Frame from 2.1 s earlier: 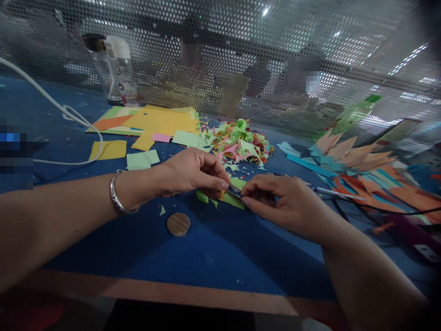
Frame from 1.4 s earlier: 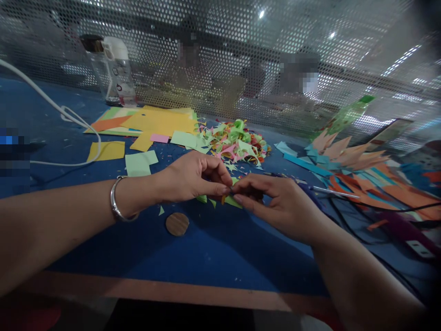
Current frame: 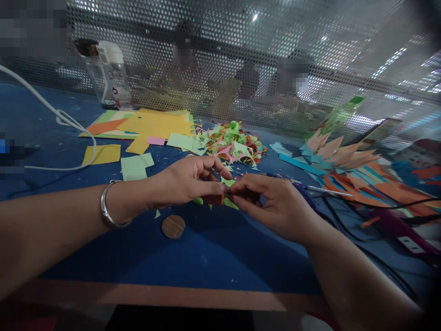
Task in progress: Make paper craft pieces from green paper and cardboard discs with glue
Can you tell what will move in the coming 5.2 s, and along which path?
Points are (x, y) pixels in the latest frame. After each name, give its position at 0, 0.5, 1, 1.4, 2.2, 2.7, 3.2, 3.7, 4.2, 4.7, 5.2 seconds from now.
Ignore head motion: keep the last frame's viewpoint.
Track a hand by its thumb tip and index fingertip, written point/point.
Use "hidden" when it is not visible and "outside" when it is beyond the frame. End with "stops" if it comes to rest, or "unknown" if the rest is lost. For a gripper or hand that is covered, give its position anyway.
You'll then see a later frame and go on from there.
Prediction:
curled yellow paper strip: (223, 197) (220, 200) (223, 198) (223, 198) (224, 199) (224, 198) (223, 191) (223, 186) (221, 188) (220, 190) (220, 182)
left hand: (231, 193)/(229, 183) (242, 197)/(227, 186) (228, 201)/(222, 192) (228, 202)/(222, 189) (227, 201)/(226, 173) (227, 199)/(228, 171) (225, 193)/(221, 168) (225, 193)/(218, 169) (220, 185)/(217, 172) (223, 190)/(225, 179) (223, 183)/(226, 176)

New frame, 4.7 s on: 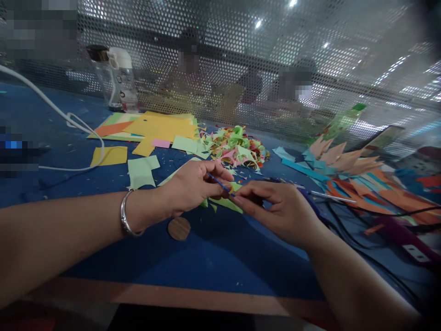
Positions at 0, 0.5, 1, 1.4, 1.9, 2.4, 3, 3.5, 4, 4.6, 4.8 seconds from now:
curled yellow paper strip: (226, 193) (227, 186) (227, 178) (226, 178) (230, 185) (231, 189) (224, 211) stops
thin blue pen refill: (222, 186) (225, 190) (247, 191) (262, 213) hidden hidden hidden hidden hidden hidden hidden
green paper leaf cutout: (204, 203) (204, 203) (204, 203) (204, 203) (204, 203) (204, 203) (212, 193) (229, 189) (231, 186) (232, 190) (232, 193)
left hand: (229, 193)/(231, 182) (229, 186)/(233, 180) (229, 178)/(225, 178) (231, 179)/(224, 174) (233, 187)/(231, 184) (222, 181)/(221, 177) (202, 192)/(205, 193) (220, 191)/(225, 190) (219, 182)/(223, 184) (218, 189)/(225, 194) (219, 193)/(226, 193)
right hand: (236, 199)/(235, 207) (237, 200)/(238, 210) (246, 186)/(246, 194) (248, 190)/(251, 195) (237, 191)/(236, 191) (238, 194)/(236, 197) (234, 213)/(229, 215) (237, 195)/(235, 199) (238, 192)/(238, 197) (237, 194)/(237, 202) (238, 196)/(236, 202)

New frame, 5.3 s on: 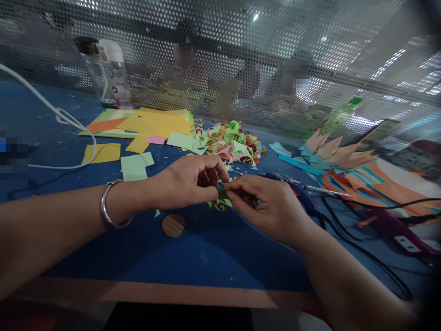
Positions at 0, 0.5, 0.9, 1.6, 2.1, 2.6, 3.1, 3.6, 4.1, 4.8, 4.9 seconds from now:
left hand: (215, 194)/(224, 186) (218, 195)/(227, 185) (217, 196)/(226, 185) (217, 195)/(227, 182) (215, 192)/(224, 178) (216, 191)/(223, 180) (213, 193)/(223, 185) (217, 191)/(228, 174) (222, 201)/(228, 178) (220, 191)/(224, 175) (220, 189)/(224, 173)

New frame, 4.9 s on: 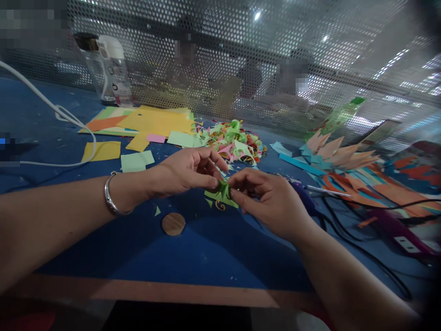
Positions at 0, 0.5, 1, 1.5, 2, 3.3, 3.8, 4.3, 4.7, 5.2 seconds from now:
green paper leaf cutout: (224, 190) (216, 196) (211, 211) (225, 186) (230, 183) (228, 184) (225, 185) (225, 179) stops
left hand: (221, 188)/(225, 172) (219, 187)/(221, 177) (217, 204)/(224, 194) (216, 175)/(216, 174) (217, 180)/(222, 179) (225, 191)/(224, 181) (218, 192)/(219, 187) (221, 186)/(218, 178) (223, 185)/(220, 179) (218, 185)/(217, 182)
right hand: (230, 192)/(229, 194) (228, 200)/(225, 204) (223, 212)/(214, 210) (233, 194)/(232, 194) (238, 187)/(238, 186) (236, 189)/(236, 188) (231, 192)/(229, 192) (233, 187)/(230, 184) (234, 184)/(230, 184) (233, 183)/(225, 183)

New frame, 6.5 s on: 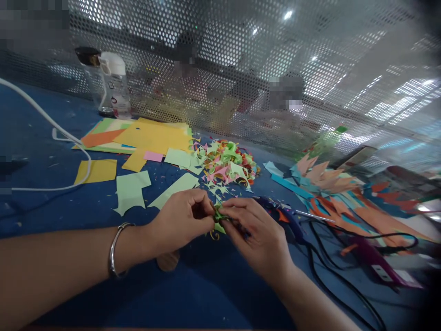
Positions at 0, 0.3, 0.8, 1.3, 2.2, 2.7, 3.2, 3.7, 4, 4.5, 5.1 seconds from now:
green paper leaf cutout: (218, 213) (217, 212) (216, 215) (212, 197) (214, 195) (216, 194) (218, 198) (221, 205) stops
blue hot glue gun: (285, 213) (285, 213) (285, 213) (281, 210) (314, 209) (321, 205) (294, 221) (289, 227) (286, 229) stops
left hand: (211, 222)/(210, 217) (213, 218)/(212, 216) (205, 219)/(207, 220) (209, 203)/(203, 197) (212, 198)/(207, 196) (214, 198)/(208, 197) (216, 202)/(210, 201) (214, 208)/(213, 208) (214, 210)/(213, 211) stops
right hand: (227, 219)/(218, 214) (227, 217)/(217, 217) (225, 218)/(214, 220) (269, 214)/(268, 210) (325, 228)/(312, 222) (325, 220)/(307, 216) (278, 231)/(280, 245) (265, 236)/(264, 236) (265, 239)/(264, 232) (265, 239)/(262, 234) (264, 236)/(263, 236)

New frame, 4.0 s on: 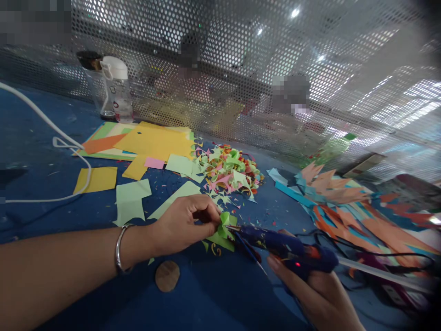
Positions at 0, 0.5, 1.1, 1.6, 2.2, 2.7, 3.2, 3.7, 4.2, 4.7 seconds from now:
curled yellow paper strip: (216, 249) (216, 249) (216, 249) (216, 249) (216, 249) (216, 249) (216, 249) (216, 249) (220, 251) (233, 234)
green paper leaf cutout: (225, 224) (225, 225) (225, 225) (225, 224) (224, 226) (222, 213) (220, 215) stops
blue hot glue gun: (293, 248) (292, 249) (292, 251) (292, 251) (292, 251) (293, 239) (293, 231) (288, 233) stops
left hand: (217, 228)/(216, 229) (216, 228)/(215, 228) (216, 228)/(214, 229) (215, 229)/(215, 230) (216, 232)/(215, 231) (221, 222)/(212, 215) (219, 221)/(213, 216) (217, 218)/(213, 214) (215, 218)/(213, 215) (213, 218)/(214, 217)
right hand: (270, 259)/(268, 249) (270, 258)/(267, 252) (269, 255)/(267, 254) (269, 256)/(272, 263) (268, 259)/(268, 262) unknown

